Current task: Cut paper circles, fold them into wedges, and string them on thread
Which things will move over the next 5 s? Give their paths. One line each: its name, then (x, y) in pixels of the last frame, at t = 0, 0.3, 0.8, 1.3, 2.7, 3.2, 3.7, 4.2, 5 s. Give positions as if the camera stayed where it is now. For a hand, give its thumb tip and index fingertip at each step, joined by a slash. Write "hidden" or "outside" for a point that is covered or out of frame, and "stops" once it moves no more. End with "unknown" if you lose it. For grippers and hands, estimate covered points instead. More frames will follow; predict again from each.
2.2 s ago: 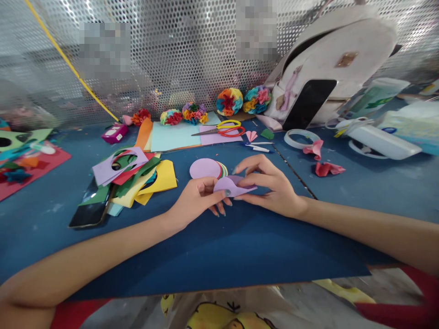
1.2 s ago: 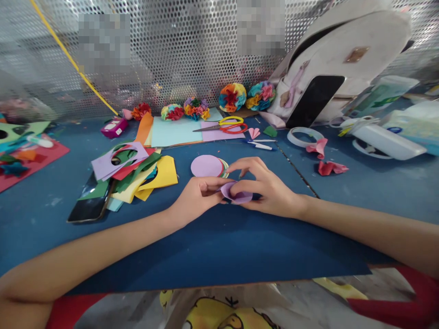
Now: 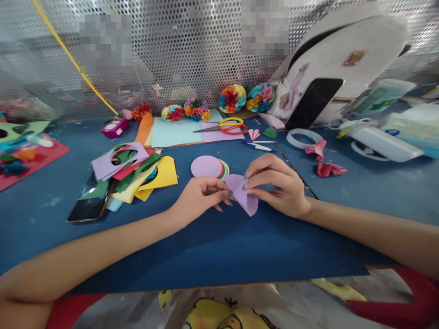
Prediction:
lilac paper circle: (241, 193) (238, 188) (239, 191) (235, 184) (231, 190) (234, 190) (236, 189) stops
left hand: (237, 197)/(232, 197) (235, 194)/(229, 192) (240, 198)/(232, 200) (234, 184)/(226, 193) (231, 182)/(243, 196) (235, 193)/(245, 198) (231, 205)/(248, 201) (238, 203)/(245, 199) (236, 201)/(247, 197)
right hand: (248, 189)/(244, 190) (243, 185)/(240, 188) (246, 187)/(241, 191) (246, 191)/(242, 182) (233, 193)/(233, 196) (235, 190)/(234, 189) (237, 188)/(236, 184) (238, 187)/(236, 183) (236, 187)/(232, 180)

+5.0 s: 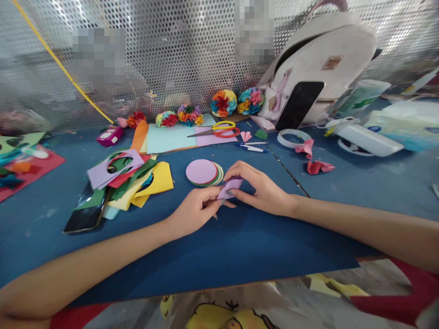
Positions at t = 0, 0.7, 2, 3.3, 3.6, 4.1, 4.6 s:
lilac paper circle: (229, 189) (228, 189) (227, 189) (226, 187) (226, 187) (226, 204) (234, 198)
left hand: (229, 203)/(240, 199) (228, 201)/(236, 197) (230, 198)/(236, 197) (230, 191)/(225, 193) (226, 194)/(218, 191) (231, 205)/(220, 200) (231, 201)/(220, 201)
right hand: (229, 189)/(225, 182) (232, 187)/(216, 180) (234, 186)/(219, 179) (234, 186)/(232, 187) (231, 190)/(230, 189) (230, 205)/(232, 199) (230, 202)/(233, 198)

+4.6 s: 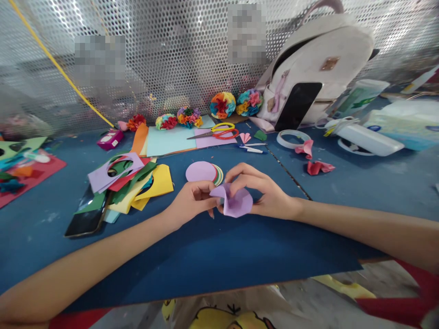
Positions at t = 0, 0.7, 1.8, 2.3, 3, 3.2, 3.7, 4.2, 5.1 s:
lilac paper circle: (233, 200) (230, 195) (229, 194) (223, 190) (221, 195) (221, 194) (221, 199) (222, 200) (224, 192)
left hand: (231, 203)/(219, 203) (231, 208)/(222, 205) (229, 196)/(228, 192) (229, 194)/(231, 188) (228, 193)/(229, 187) (226, 190)/(229, 186) (224, 196)/(229, 193) (229, 197)/(231, 196) (223, 189)/(221, 187)
right hand: (229, 205)/(232, 200) (231, 204)/(230, 199) (229, 191)/(228, 195) (227, 192)/(225, 191) (228, 192)/(227, 194) (227, 192)/(226, 193) (227, 195)/(225, 195) (225, 198)/(230, 200) (229, 192)/(226, 196)

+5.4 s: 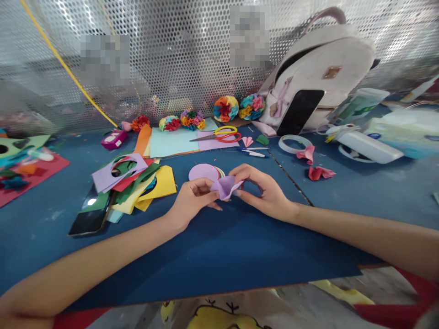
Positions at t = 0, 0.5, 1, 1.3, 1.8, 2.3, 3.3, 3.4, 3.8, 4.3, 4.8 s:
lilac paper circle: (226, 187) (229, 188) (225, 182) (225, 185) (221, 188) (224, 188) (227, 185) (225, 188) (224, 188) (222, 188) (224, 203)
left hand: (230, 195)/(223, 194) (231, 196)/(221, 196) (229, 192)/(220, 191) (230, 196)/(221, 190) (227, 198)/(219, 176) (218, 198)/(216, 191) (216, 185)/(226, 183) (218, 190)/(225, 184) (217, 194)/(222, 183) (218, 188)/(213, 173) (224, 204)/(226, 182)
right hand: (233, 192)/(233, 188) (230, 197)/(231, 192) (229, 189)/(230, 189) (229, 191)/(231, 191) (234, 187)/(236, 188) (237, 189)/(237, 193) (239, 185)/(235, 184) (236, 190)/(232, 187) (235, 188)/(232, 181) (236, 187)/(230, 167) (232, 193)/(228, 178)

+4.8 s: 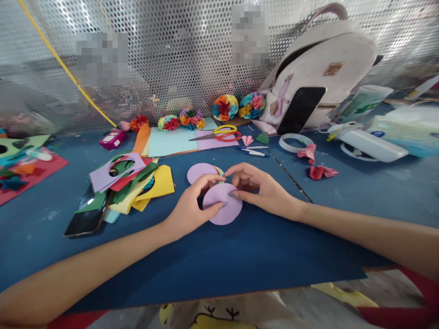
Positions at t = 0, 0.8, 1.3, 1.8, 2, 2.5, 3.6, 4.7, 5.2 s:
lilac paper circle: (223, 203) (222, 202) (225, 210) (225, 206) (226, 208) (228, 208) (228, 212) stops
left hand: (223, 203)/(224, 181) (214, 197)/(218, 188) (213, 208)/(223, 200) (212, 207)/(220, 209) (209, 213)/(219, 215) (208, 223)/(222, 225) (218, 238)/(226, 228) (213, 225)/(225, 227) (212, 229)/(219, 225)
right hand: (231, 193)/(226, 177) (232, 194)/(229, 194) (238, 199)/(227, 202) (238, 200)/(226, 206) (239, 200)/(228, 207) (245, 204)/(231, 210) (242, 206)/(234, 213) (241, 201)/(233, 207) (242, 203)/(238, 212)

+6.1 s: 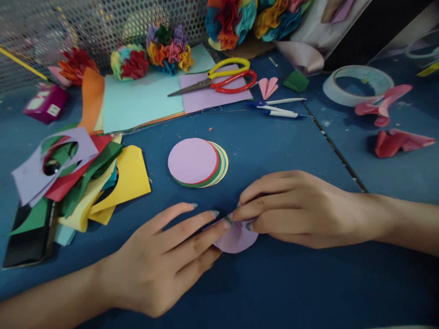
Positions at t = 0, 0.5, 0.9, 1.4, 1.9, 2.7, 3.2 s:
lilac paper circle: (235, 234) (235, 233) (234, 232) (234, 231) (236, 231) (227, 236) (217, 236)
left hand: (204, 261)/(218, 252) (201, 278)/(224, 262) (205, 284)/(231, 267) (203, 276)/(227, 260) (203, 276)/(225, 257) stops
right hand: (258, 222)/(254, 231) (257, 224)/(253, 235) (267, 220)/(254, 239) (272, 246)/(259, 233) (280, 223)/(270, 226) (267, 285)/(235, 235) (261, 259)/(232, 242)

